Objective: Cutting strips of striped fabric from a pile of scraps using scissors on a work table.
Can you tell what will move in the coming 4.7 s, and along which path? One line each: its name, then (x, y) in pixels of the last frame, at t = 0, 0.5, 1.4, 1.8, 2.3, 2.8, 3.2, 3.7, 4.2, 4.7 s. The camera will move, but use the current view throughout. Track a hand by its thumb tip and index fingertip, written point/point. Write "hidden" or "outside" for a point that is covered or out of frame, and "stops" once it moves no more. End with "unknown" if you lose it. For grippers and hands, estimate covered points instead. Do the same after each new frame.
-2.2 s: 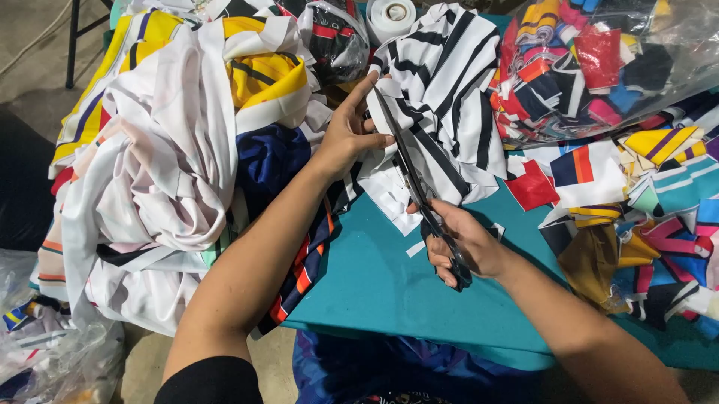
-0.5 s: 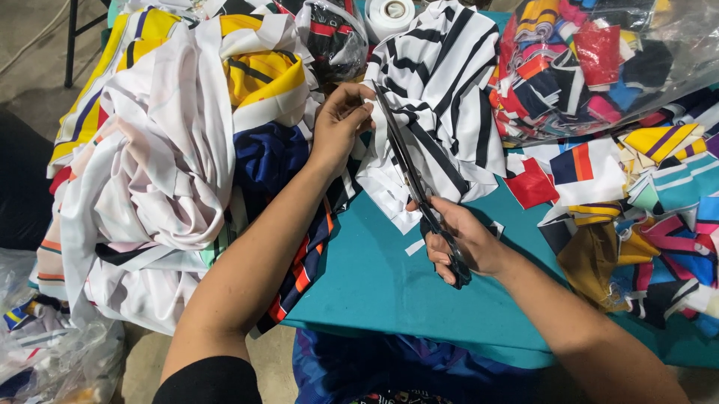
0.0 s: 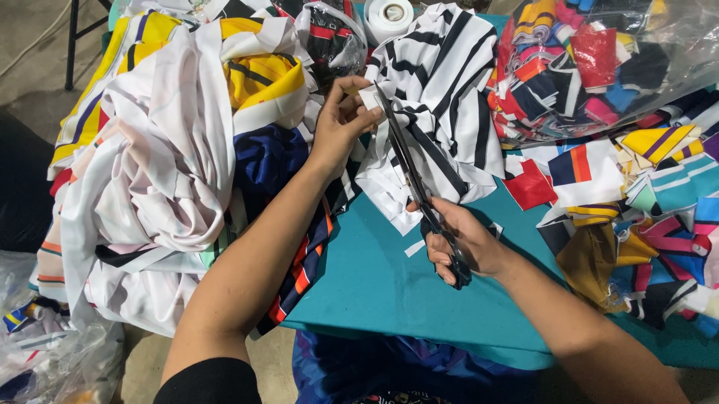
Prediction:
left hand: (379, 112)/(368, 87) (382, 120)/(367, 82) (386, 130)/(379, 78) (386, 131)/(378, 75) (388, 131)/(377, 75) (387, 133)/(377, 76) (388, 135)/(376, 75) (391, 139)/(376, 71) (364, 93)/(366, 95) (376, 110)/(373, 90)

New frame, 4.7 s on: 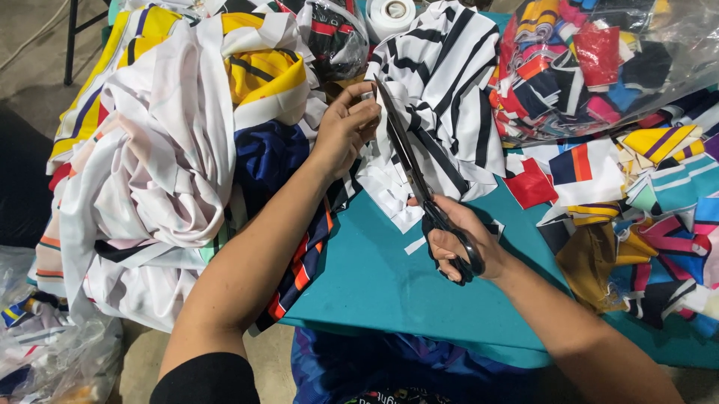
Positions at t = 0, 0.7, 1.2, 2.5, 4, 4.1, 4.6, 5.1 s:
left hand: (377, 108)/(374, 87) (385, 108)/(382, 110) (384, 108)/(381, 112) (388, 114)/(381, 118) stops
right hand: (431, 232)/(409, 202) (423, 235)/(407, 198) (430, 243)/(404, 202) (425, 241)/(404, 203) (426, 245)/(406, 203) (426, 246)/(405, 204) (422, 245)/(403, 205) (417, 244)/(403, 203)

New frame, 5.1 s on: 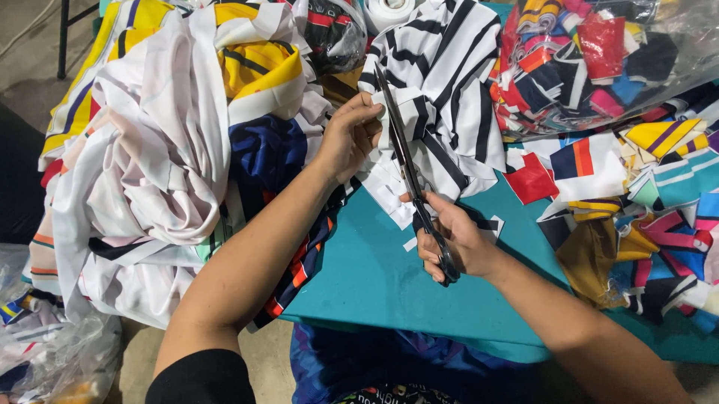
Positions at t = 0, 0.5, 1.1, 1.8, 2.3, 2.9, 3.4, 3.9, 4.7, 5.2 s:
large black scissors: (412, 182) (412, 182) (415, 182) (435, 164) (470, 153) (490, 179) stops
narrow white fabric strip: hidden (381, 124) (384, 128) (402, 134) (411, 147) (419, 166) (464, 175) (531, 189) (482, 188) (440, 143)
left hand: (381, 105)/(376, 111) (379, 109)/(374, 116) (385, 116)/(383, 120) (403, 139)/(405, 137) (415, 157)/(413, 156) (415, 163)/(411, 163) (436, 222)/(440, 218) (522, 197)/(524, 197) (474, 173)/(494, 181) (408, 132)/(423, 122)
right hand: (416, 241)/(402, 199) (417, 243)/(400, 200) (418, 239)/(406, 193) (426, 218)/(443, 160) (459, 197)/(471, 171) (565, 165)/(571, 128) (644, 252)/(630, 237) (497, 155)/(466, 142) (510, 131)/(494, 121) (470, 156)/(460, 146)

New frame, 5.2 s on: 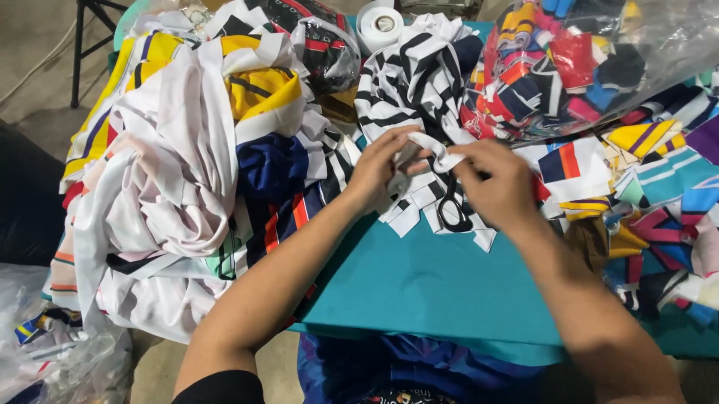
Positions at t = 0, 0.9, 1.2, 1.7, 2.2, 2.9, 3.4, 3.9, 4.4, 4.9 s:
black-and-white striped fabric: (411, 95) (411, 95) (411, 95) (411, 95) (411, 95) (411, 95) (424, 106) (427, 116) (415, 138) (419, 157)
narrow white fabric strip: (433, 149) (437, 165) (430, 164) (428, 174) (419, 169) (416, 169) (429, 174) (441, 179) (452, 183) (465, 173)
left hand: (402, 140)/(417, 131) (435, 166)/(445, 164) (427, 171)/(429, 161) (424, 168)/(436, 154) (417, 170)/(423, 148) (408, 158)/(418, 147) (404, 164)/(396, 124) (410, 163)/(406, 150) (425, 161)/(397, 105) (420, 157)/(403, 145)
right hand: (461, 159)/(451, 151) (438, 167)/(436, 166) (439, 164)/(437, 161) (442, 167)/(434, 160) (424, 178)/(418, 164) (427, 177)/(447, 148) (444, 169)/(458, 148) (450, 176)/(462, 149) (443, 188)/(455, 173) (457, 169)/(455, 161)

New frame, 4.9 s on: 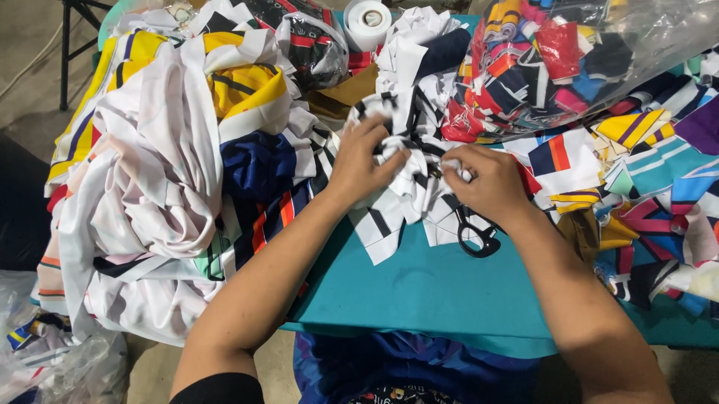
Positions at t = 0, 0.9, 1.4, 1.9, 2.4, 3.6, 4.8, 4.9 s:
black-and-white striped fabric: (404, 151) (405, 153) (405, 166) (409, 173) (408, 169) (401, 174) (385, 164) (384, 163)
narrow white fabric strip: (455, 167) (450, 156) (453, 150) (427, 12) hidden hidden hidden hidden
left hand: (410, 152)/(393, 140) (412, 167)/(397, 143) (414, 160)/(399, 146) (418, 172)/(399, 166) (412, 170)/(401, 155) (397, 137)/(396, 151) (329, 103)/(349, 136) (325, 102)/(344, 136)
right hand: (447, 164)/(445, 155) (453, 158)/(445, 149) (444, 150)/(441, 137) (412, 4)/(415, 2) (437, 118)/(441, 95) (437, 192)/(440, 170) (436, 205)/(459, 206) (440, 208)/(463, 208)

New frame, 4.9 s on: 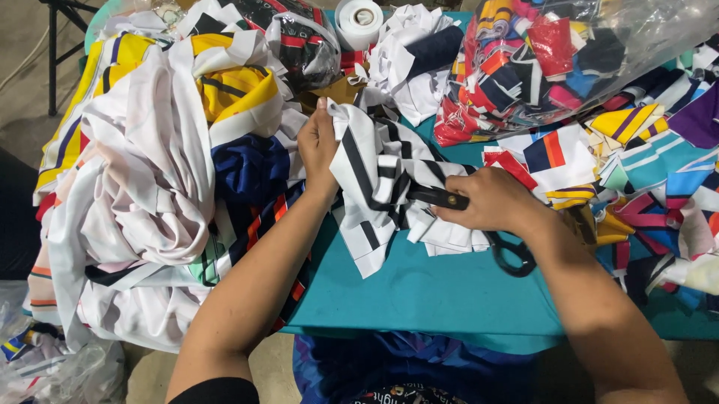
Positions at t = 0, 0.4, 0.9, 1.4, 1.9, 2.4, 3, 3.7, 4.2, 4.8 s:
large black scissors: (461, 202) (485, 192) (461, 177) (466, 159) (457, 178) (456, 177) (488, 155) (479, 159) (511, 163) (448, 189)
black-and-white striped fabric: (380, 164) (387, 162) (388, 167) (397, 163) (391, 169) (391, 170) (403, 168) (404, 169) (408, 169) (392, 167)
left hand: (319, 104)/(338, 137) (319, 102)/(348, 112) (349, 114)/(361, 105) (355, 120)/(366, 115) (358, 120)/(369, 114) (358, 120)/(369, 115) (360, 122)/(371, 117) (362, 123)/(373, 117) (354, 118)/(363, 114) (342, 111)/(354, 111)
right hand: (437, 208)/(460, 208) (466, 201)/(484, 202) (435, 186)/(465, 182) (452, 166)/(471, 157) (428, 199)/(456, 176) (448, 186)/(456, 178) (468, 159)/(484, 153) (463, 162)/(479, 160) (483, 160)/(509, 172) (440, 196)/(444, 183)

